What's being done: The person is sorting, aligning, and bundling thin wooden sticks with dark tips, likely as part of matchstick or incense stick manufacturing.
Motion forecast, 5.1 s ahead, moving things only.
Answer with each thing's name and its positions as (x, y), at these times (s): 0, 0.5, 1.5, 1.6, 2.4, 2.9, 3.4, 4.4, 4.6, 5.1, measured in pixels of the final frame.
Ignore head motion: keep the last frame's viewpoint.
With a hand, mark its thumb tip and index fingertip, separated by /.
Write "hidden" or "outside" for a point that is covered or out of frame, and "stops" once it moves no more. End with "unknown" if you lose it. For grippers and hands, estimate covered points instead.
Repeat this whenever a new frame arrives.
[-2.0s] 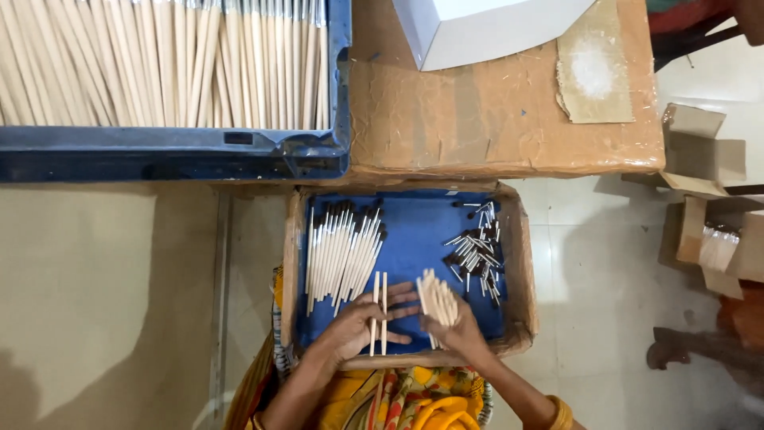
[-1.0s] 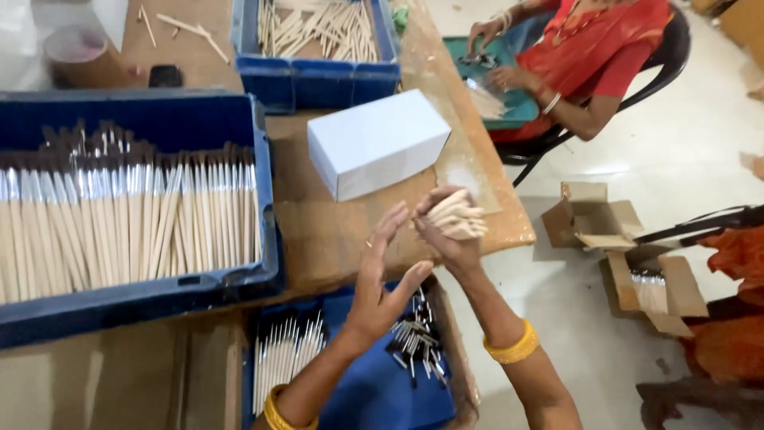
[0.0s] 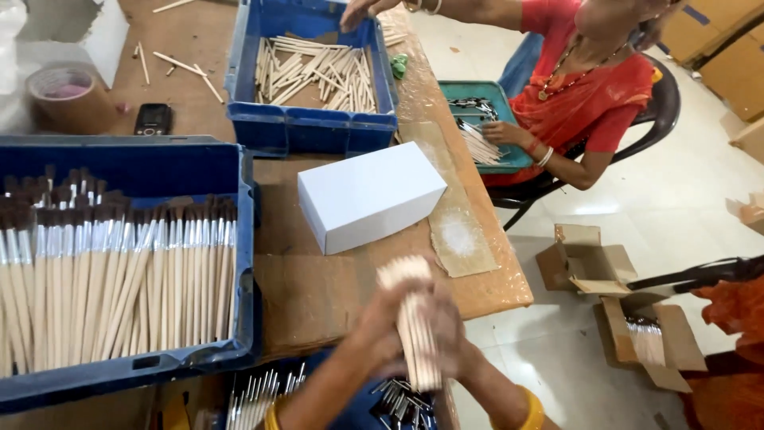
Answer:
bundle of wooden brush handles: (413, 322) (452, 302) (446, 227) (427, 202) (393, 182) (392, 213) (441, 206) (412, 209) (427, 212) (457, 222)
white cardboard box: (371, 196) (371, 196) (316, 137) (304, 137) (303, 146) (306, 145) (298, 143) (295, 147) (300, 145) (353, 178)
left hand: (423, 281)/(426, 265) (408, 284)/(368, 236) (276, 223)/(277, 201) (272, 223)/(293, 205) (276, 220)/(300, 201) (276, 221)/(300, 204) (272, 225)/(291, 207) (267, 224)/(291, 206) (272, 224)/(294, 207) (336, 253)/(284, 207)
right hand: (387, 355)/(417, 333) (441, 298)/(447, 295) (452, 192)/(465, 201) (423, 172)/(438, 179) (380, 169)/(389, 166) (375, 200)/(388, 202) (477, 169)/(473, 186) (426, 175)/(431, 184) (459, 172)/(456, 182) (437, 201)/(448, 202)

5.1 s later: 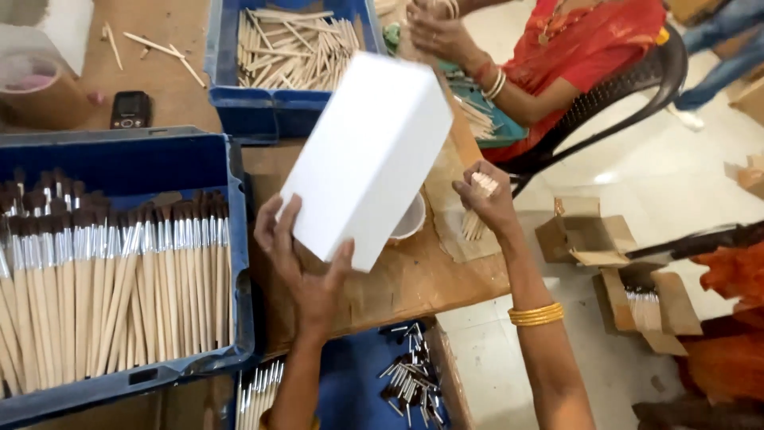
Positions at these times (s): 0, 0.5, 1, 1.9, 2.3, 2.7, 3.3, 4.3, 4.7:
bundle of wooden brush handles: (479, 203) (494, 208) (504, 214) (507, 204) (519, 244) (499, 346) outside outside outside
white cardboard box: (366, 159) (347, 201) (338, 199) stops
left hand: (354, 245)/(297, 198) (351, 271)/(316, 220) (406, 294)/(399, 272) (480, 284)/(465, 245) (477, 282)/(461, 244) (438, 369)/(431, 360) outside outside outside
right hand: (456, 180)/(469, 181) (471, 187)/(481, 191) (502, 196)/(509, 191) (507, 169)/(514, 178) (520, 214)/(527, 225) (548, 341)/(532, 337) (404, 354)/(385, 331) (387, 398)/(385, 397) (408, 367)/(398, 352)

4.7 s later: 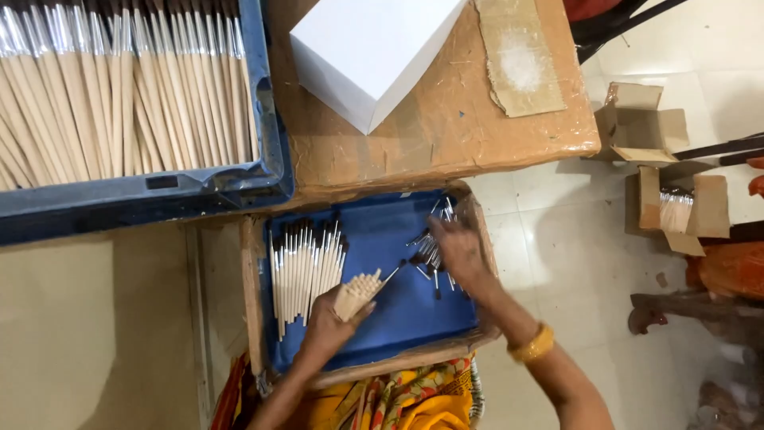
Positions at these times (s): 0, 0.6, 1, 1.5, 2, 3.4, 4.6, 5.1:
bundle of wooden brush handles: (356, 297) (354, 299) (360, 292) (344, 306) (346, 308) (335, 311) (352, 304) (326, 314)
thin paintbrush with dark tip: (377, 288) (356, 273) hidden hidden hidden hidden hidden hidden
thin paintbrush with dark tip: hidden (380, 293) (384, 303) (368, 293) (355, 279) hidden hidden hidden
thin paintbrush with dark tip: hidden hidden hidden hidden hidden hidden (384, 297) (366, 302)
left hand: (370, 310)/(365, 289) (374, 297)/(381, 287) (384, 305)/(384, 294) (364, 315)/(358, 312) (370, 308)/(369, 293) (356, 322)/(349, 315) (379, 304)/(379, 298) (352, 316)/(343, 309)
right hand: (435, 240)/(427, 225) (418, 252)/(413, 248) (416, 266)/(417, 268) (432, 224)/(433, 211) (413, 256)/(406, 257) (414, 251)/(407, 236) (410, 264)/(409, 264) (425, 253)/(414, 236)

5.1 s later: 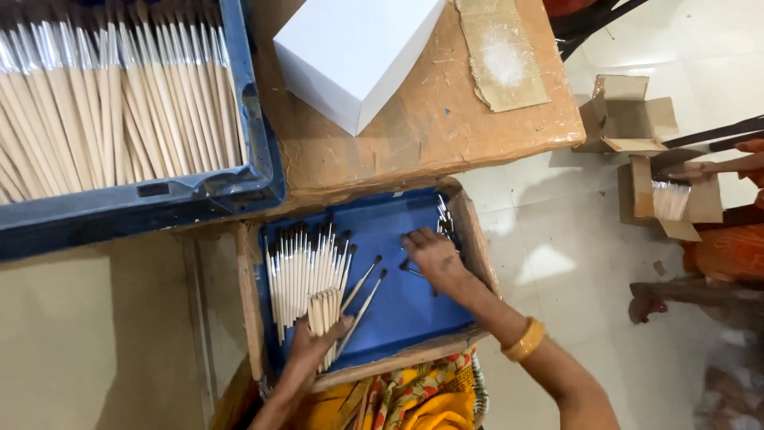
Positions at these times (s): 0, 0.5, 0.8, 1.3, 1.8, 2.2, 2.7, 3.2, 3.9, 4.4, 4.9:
bundle of wooden brush handles: (323, 320) (337, 317) (337, 316) (346, 308) (330, 319) (342, 305) (356, 304) (364, 294) (330, 314) (349, 307) (336, 318)
thin paintbrush with dark tip: hidden hidden (361, 308) (378, 300) (362, 304) hidden hidden hidden hidden hidden hidden
thin paintbrush with dark tip: hidden hidden hidden hidden hidden (361, 310) (378, 303) (393, 292) (374, 313) hidden hidden
left hand: (348, 321)/(340, 314) (358, 317)/(348, 308) (359, 316)/(358, 307) (372, 313)/(371, 308) (347, 330)/(341, 309) (366, 299)/(366, 292) (379, 300)/(380, 294) (388, 309)/(385, 303) (349, 316)/(343, 309) (373, 302)/(374, 297) (354, 328)/(350, 329)
right hand: (417, 254)/(406, 237) (400, 264)/(398, 263) (405, 263)/(400, 266) (398, 271)/(398, 274) (430, 241)/(428, 233) (426, 228)/(431, 223) (414, 262)/(409, 263) (409, 276)/(409, 277) (414, 243)/(404, 232) (409, 258)/(406, 262) (407, 245)/(402, 234)

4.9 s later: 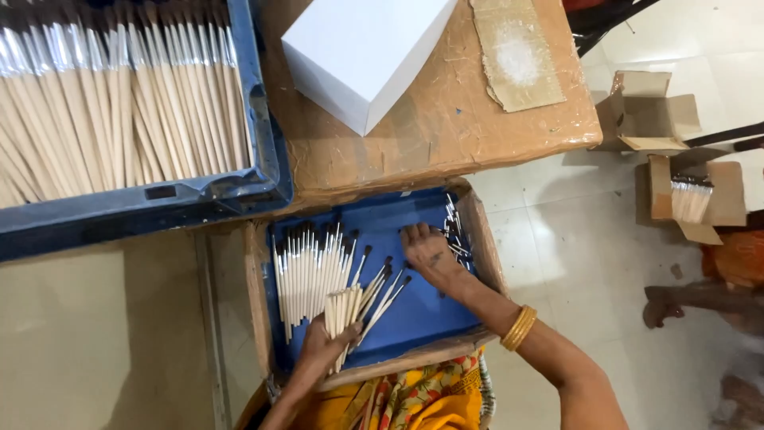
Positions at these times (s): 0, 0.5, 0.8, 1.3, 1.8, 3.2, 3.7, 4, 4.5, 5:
bundle of wooden brush handles: (341, 317) (351, 312) (354, 314) (378, 320) (335, 313) (355, 306) (321, 325) (333, 306) (344, 310) (348, 315)
thin paintbrush with dark tip: hidden (376, 307) (382, 314) (391, 294) hidden hidden hidden hidden hidden hidden
left hand: (359, 327)/(355, 328) (377, 312)/(365, 297) (378, 320)/(364, 302) (372, 327)/(377, 303) (360, 311)/(358, 301) (380, 310)/(377, 300) (345, 325)/(342, 329) (348, 303)/(348, 302) (371, 304)/(370, 301) (375, 309)/(378, 301)
right hand: (414, 245)/(410, 233) (413, 257)/(406, 260) (417, 264)/(416, 267) (408, 268)/(408, 270) (414, 267)/(412, 254) (403, 270)/(403, 274) (434, 230)/(432, 217) (413, 244)/(410, 243) (406, 261)/(402, 264) (405, 267)/(402, 271)

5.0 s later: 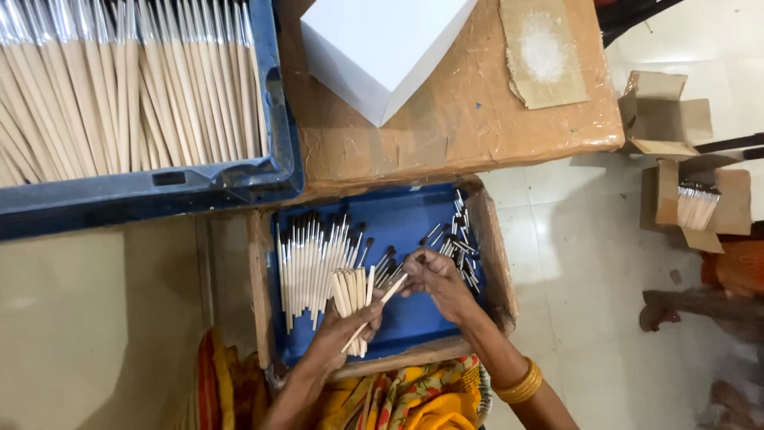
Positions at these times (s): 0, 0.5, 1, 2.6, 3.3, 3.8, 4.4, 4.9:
bundle of wooden brush handles: (352, 308) (372, 314) (345, 312) (363, 302) (344, 294) (356, 293) (372, 284) (334, 313)
thin paintbrush with dark tip: (377, 307) (395, 290) hidden hidden hidden hidden hidden hidden
thin paintbrush with dark tip: hidden hidden hidden hidden hidden (373, 298) (402, 283) (377, 298)
left hand: (380, 304)/(383, 296) (384, 318)/(385, 303) (372, 310)/(374, 300) (383, 309)/(380, 304) (367, 292)/(365, 282) (379, 289)/(379, 278) (396, 293)/(397, 289) (356, 313)/(356, 306)
right hand: (411, 263)/(408, 267) (423, 255)/(421, 259) (442, 243)/(432, 254) unknown

